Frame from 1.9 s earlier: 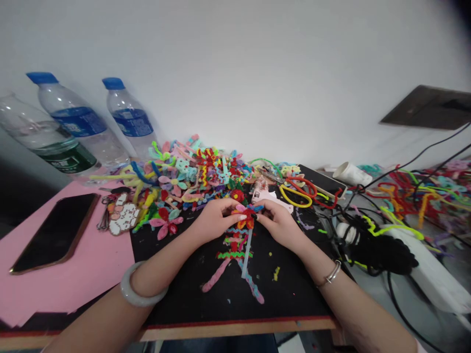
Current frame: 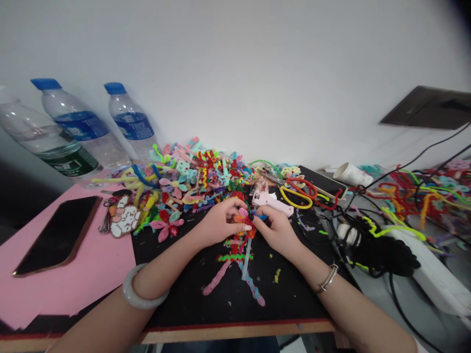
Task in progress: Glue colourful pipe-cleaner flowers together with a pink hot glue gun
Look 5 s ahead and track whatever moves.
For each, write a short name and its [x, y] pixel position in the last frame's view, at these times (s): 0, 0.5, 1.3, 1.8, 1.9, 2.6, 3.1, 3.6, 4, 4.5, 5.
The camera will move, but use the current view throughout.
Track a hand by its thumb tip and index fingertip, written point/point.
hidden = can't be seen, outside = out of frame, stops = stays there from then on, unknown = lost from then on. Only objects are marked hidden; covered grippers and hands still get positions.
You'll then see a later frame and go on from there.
multicoloured pipe-cleaner flower: [247, 218] [233, 199] [238, 201] [252, 210] [259, 204] [266, 200] [257, 207] [245, 212] [245, 213] [247, 213] [246, 217]
pipe-cleaner figure with wavy bars and two legs: [235, 257] [235, 257] [235, 257] [235, 257] [235, 257] [224, 202] [225, 197] [229, 196] [230, 195] [231, 198] [235, 198]
left hand: [250, 229]/[246, 211] [236, 201]/[229, 191] [236, 207]/[232, 192] [239, 215]/[237, 202] [238, 227]/[233, 214] [224, 194]/[214, 186] [218, 189]/[209, 185] [235, 204]/[225, 191] [236, 206]/[230, 204] [241, 214]/[234, 198] [236, 216]/[234, 199]
right hand: [254, 217]/[256, 223] [269, 203]/[268, 214] [257, 216]/[252, 214] [263, 210]/[260, 209] [269, 205]/[267, 204] [278, 199]/[276, 201] [265, 206]/[264, 209] [255, 214]/[255, 213] [255, 214]/[256, 213] [257, 211]/[256, 212] [274, 203]/[265, 200]

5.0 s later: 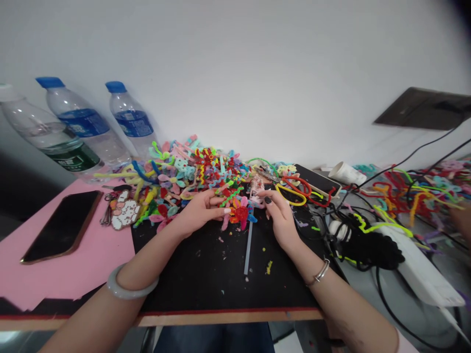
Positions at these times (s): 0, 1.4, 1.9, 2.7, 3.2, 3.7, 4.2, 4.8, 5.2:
multicoloured pipe-cleaner flower: [241, 212] [236, 218] [237, 219] [234, 228] [232, 226] [208, 185] [226, 200] [230, 213] [229, 214]
pipe-cleaner figure with wavy bars and two legs: [230, 193] [236, 198] [237, 199] [241, 204] [240, 204] [206, 169] [226, 181] [230, 194] [230, 195]
pink hot glue gun: [260, 197] [260, 197] [260, 197] [260, 197] [260, 197] [260, 197] [259, 193] [268, 185] [287, 173]
left hand: [231, 210]/[230, 195] [231, 209]/[230, 202] [230, 209]/[231, 200] [232, 214]/[234, 206] [230, 212]/[232, 204] [204, 181]/[199, 175] [219, 193]/[217, 185] [227, 204]/[225, 197] [221, 196]/[222, 193]
right hand: [267, 199]/[259, 196] [248, 212]/[247, 213] [244, 217]/[242, 212] [255, 203]/[248, 206] [267, 195]/[268, 202] [308, 181]/[302, 180] [271, 197]/[272, 191] [280, 199]/[278, 181] [294, 192]/[300, 173]

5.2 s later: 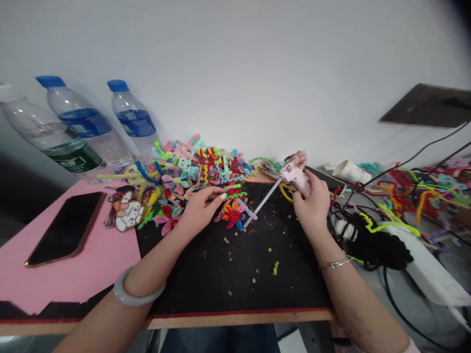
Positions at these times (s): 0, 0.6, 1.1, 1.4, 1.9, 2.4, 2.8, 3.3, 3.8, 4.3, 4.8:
pink hot glue gun: [294, 174] [309, 171] [278, 197] [276, 201] [277, 203] [277, 204] [276, 204] [277, 205] [282, 201] [280, 206] [285, 203]
left hand: [226, 196]/[226, 194] [226, 200]/[222, 205] [236, 226]/[232, 221] [234, 228]/[234, 219] [235, 226]/[231, 220] stops
right hand: [299, 192]/[304, 173] [298, 185]/[298, 184] [270, 205]/[277, 209] [269, 210]/[277, 214] [269, 212]/[274, 218] [268, 213]/[276, 221] [268, 213]/[279, 220] [270, 215]/[280, 224] [273, 209]/[280, 217] [272, 215]/[279, 224] [276, 210]/[284, 217]

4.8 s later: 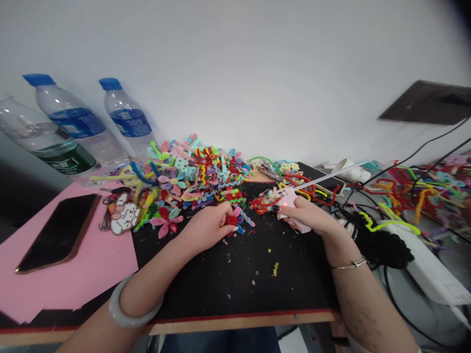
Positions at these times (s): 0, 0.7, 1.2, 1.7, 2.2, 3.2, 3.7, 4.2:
left hand: [236, 226]/[229, 222] [237, 226]/[239, 211] [237, 226]/[242, 213] stops
right hand: [276, 210]/[284, 217] [274, 211]/[280, 218] [273, 211]/[281, 218] [273, 211]/[281, 218] [274, 210]/[280, 216] [274, 217]/[284, 226] [278, 220]/[288, 227] [285, 219]/[294, 227]

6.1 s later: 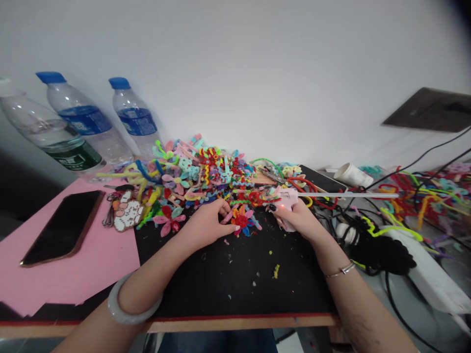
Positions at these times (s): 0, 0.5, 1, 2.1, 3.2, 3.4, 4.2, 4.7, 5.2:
pink hot glue gun: [283, 201] [282, 204] [278, 205] [279, 205] [278, 208] [278, 208] [286, 189] [283, 194] [283, 194]
left hand: [238, 226]/[229, 217] [240, 223]/[234, 215] [238, 222]/[236, 214] [237, 223]/[237, 215] [239, 216]/[238, 216] stops
right hand: [272, 208]/[279, 214] [272, 212]/[277, 215] [268, 214]/[274, 218] [269, 214]/[280, 222] [271, 215]/[267, 217] [272, 215]/[272, 218] [295, 203]/[290, 184] [258, 228]/[266, 227] [259, 223]/[261, 226]

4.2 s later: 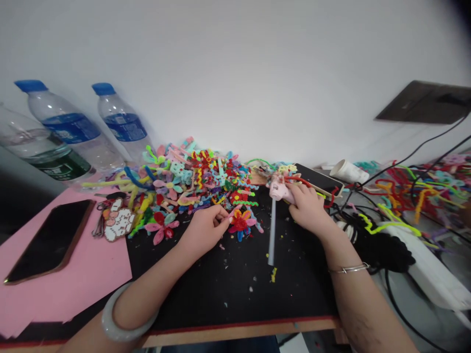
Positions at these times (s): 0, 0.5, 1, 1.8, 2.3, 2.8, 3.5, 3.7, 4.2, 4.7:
left hand: [232, 219]/[230, 223] [230, 219]/[227, 226] [233, 220]/[227, 226] [235, 218]/[231, 212] [237, 222]/[231, 222] stops
right hand: [291, 203]/[285, 184] [253, 231]/[262, 230] [254, 226]/[257, 228] [256, 221]/[252, 215] [252, 224]/[251, 216] [251, 226]/[242, 213] [252, 226]/[239, 214] [252, 226]/[239, 214] [252, 224]/[253, 214] [252, 224]/[252, 215]

